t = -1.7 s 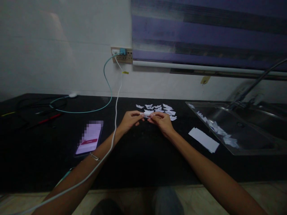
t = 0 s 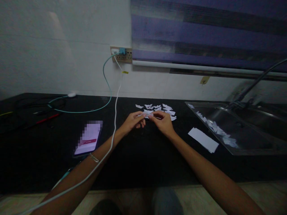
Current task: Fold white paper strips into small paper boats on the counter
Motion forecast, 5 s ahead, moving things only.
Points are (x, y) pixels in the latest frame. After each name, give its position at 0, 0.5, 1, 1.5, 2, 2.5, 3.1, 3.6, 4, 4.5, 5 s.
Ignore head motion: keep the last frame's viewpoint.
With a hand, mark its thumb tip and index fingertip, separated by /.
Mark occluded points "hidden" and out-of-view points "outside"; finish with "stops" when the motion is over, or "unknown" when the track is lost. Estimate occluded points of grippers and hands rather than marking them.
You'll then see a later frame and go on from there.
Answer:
white folded paper boat: (146, 115) (144, 120) (144, 123) (146, 121) (145, 114) (144, 114) (147, 111) (145, 113) (147, 119) stops
left hand: (146, 114)/(147, 118) (144, 120)/(146, 119) (144, 122)/(146, 121) (145, 121)/(144, 124) (145, 116)/(143, 117) (146, 116)/(144, 118) (145, 110)/(146, 114) (145, 114)/(145, 118) (145, 121)/(145, 124) (143, 124)/(145, 125) (144, 124)/(145, 126)
right hand: (149, 116)/(149, 115) (148, 122)/(146, 120) (148, 125)/(145, 125) (150, 123)/(148, 126) (153, 113)/(151, 115) (149, 117)/(148, 117) (153, 115)/(152, 117) (146, 122)/(144, 121) (149, 118)/(151, 119) (150, 115)/(151, 118) (149, 118)/(150, 118)

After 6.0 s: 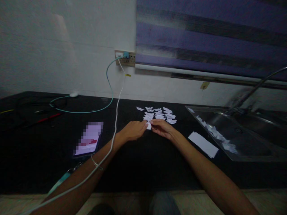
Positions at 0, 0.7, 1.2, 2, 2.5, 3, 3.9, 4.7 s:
white folded paper boat: (148, 125) (148, 122) (148, 126) (147, 122) (148, 123) (149, 120) (146, 124) (146, 121)
left hand: (146, 127)/(145, 128) (146, 122)/(145, 127) (148, 123)/(147, 131) (145, 126)/(145, 130) (146, 124)/(145, 128) (146, 116)/(148, 124) (147, 121)/(144, 130) (151, 123)/(149, 128)
right hand: (150, 123)/(150, 122) (151, 118)/(151, 118) (149, 121)/(149, 122) (145, 123)/(147, 120) (149, 124)/(149, 127) (151, 123)/(148, 122) (147, 127)/(144, 120) (150, 121)/(148, 122)

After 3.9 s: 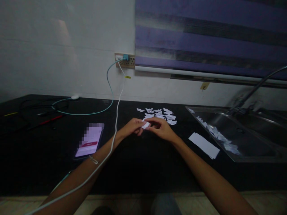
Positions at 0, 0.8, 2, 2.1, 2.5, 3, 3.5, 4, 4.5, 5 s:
white folded paper boat: (146, 125) (146, 123) (148, 119) (149, 120) (149, 120) (149, 121) (148, 118) (149, 119) (148, 119) (147, 122)
left hand: (147, 122)/(144, 131) (151, 124)/(149, 129) (148, 123)/(148, 118) (148, 122)/(148, 121) (148, 120)/(148, 116) (148, 119)/(148, 117) (147, 118)/(147, 118) (148, 121)/(147, 118) (146, 119)/(146, 117) (149, 121)/(145, 130)
right hand: (147, 128)/(144, 121) (150, 122)/(148, 124) (152, 121)/(151, 120) (152, 121)/(151, 120) (151, 119)/(153, 117) (151, 119)/(152, 117) (150, 118)/(149, 119) (151, 119)/(151, 116) (151, 120)/(151, 117) (150, 122)/(148, 120)

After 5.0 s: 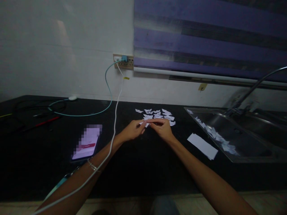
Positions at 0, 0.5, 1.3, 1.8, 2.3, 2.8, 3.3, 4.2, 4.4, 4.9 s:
left hand: (147, 122)/(144, 131) (146, 124)/(145, 131) (145, 132)/(145, 136) (147, 129)/(144, 133) (147, 125)/(145, 131) (148, 127)/(146, 131) (147, 118)/(147, 129) (147, 127)/(141, 137) (146, 126)/(140, 137) (145, 125)/(141, 134)
right hand: (149, 124)/(147, 121) (147, 124)/(147, 127) (147, 128)/(145, 130) (146, 127)/(145, 124) (146, 123)/(142, 127) (148, 124)/(144, 123) (149, 125)/(144, 121) (146, 126)/(146, 128) (145, 127)/(145, 128) (145, 123)/(145, 124)

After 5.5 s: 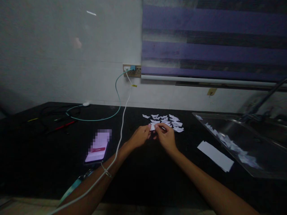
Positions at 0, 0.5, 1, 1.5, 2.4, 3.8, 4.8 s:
white folded paper boat: (152, 127) (148, 129) (150, 134) (150, 135) (144, 117) (144, 120) (144, 120)
white paper strip: (215, 156) (215, 156) (215, 156) (215, 156) hidden (208, 151) (150, 130)
left hand: (151, 124)/(150, 137) (146, 120)/(146, 130) (149, 124)/(148, 134) (150, 132)/(150, 133) (155, 134)/(152, 136) (153, 135)/(151, 139) unknown
right hand: (154, 126)/(154, 127) (152, 134)/(151, 135) (151, 132)/(151, 133) (150, 134)/(151, 134) (149, 116)/(147, 117) (219, 156)/(220, 162) (149, 124)/(148, 121)

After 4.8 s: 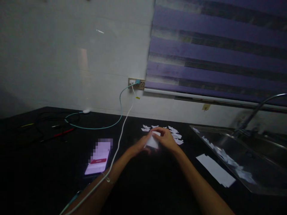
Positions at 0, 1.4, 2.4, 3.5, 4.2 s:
white paper strip: (153, 140) (155, 138) (156, 135) (157, 136) (157, 140)
right hand: (152, 135)/(150, 132) (153, 138)/(155, 141) (155, 136)/(155, 132) (158, 131)/(156, 131) (155, 136)/(156, 135)

